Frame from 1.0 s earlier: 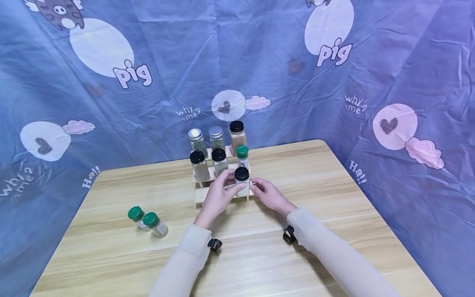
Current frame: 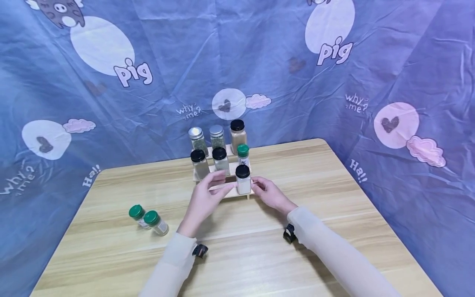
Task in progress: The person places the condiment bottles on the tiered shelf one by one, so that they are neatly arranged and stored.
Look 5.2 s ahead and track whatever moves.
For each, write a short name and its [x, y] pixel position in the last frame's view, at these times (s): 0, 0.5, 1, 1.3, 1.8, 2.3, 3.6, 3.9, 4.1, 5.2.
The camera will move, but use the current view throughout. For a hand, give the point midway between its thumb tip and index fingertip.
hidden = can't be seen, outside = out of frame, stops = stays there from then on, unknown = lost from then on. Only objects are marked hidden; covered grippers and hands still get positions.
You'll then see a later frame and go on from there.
small green-capped spice bottle: [140, 217] [140, 217] [140, 217] [140, 217] [139, 216] [138, 210] [216, 188] [221, 186] stops
left hand: [232, 180] [181, 179] [129, 189] [130, 198] [142, 208] [143, 204] [225, 181] [230, 180] [231, 179] [220, 182]

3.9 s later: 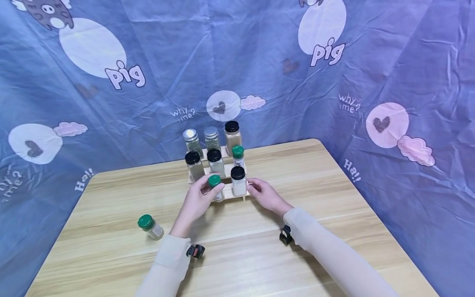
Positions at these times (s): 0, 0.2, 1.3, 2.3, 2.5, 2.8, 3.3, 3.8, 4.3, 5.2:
small green-capped spice bottle: [151, 227] [151, 227] [151, 227] [151, 227] [151, 227] [151, 227] [149, 226] [163, 214] [188, 194] [197, 189]
left hand: [225, 182] [226, 181] [215, 184] [145, 203] [144, 212] [148, 221] [152, 221] [167, 211] [193, 189] [203, 185]

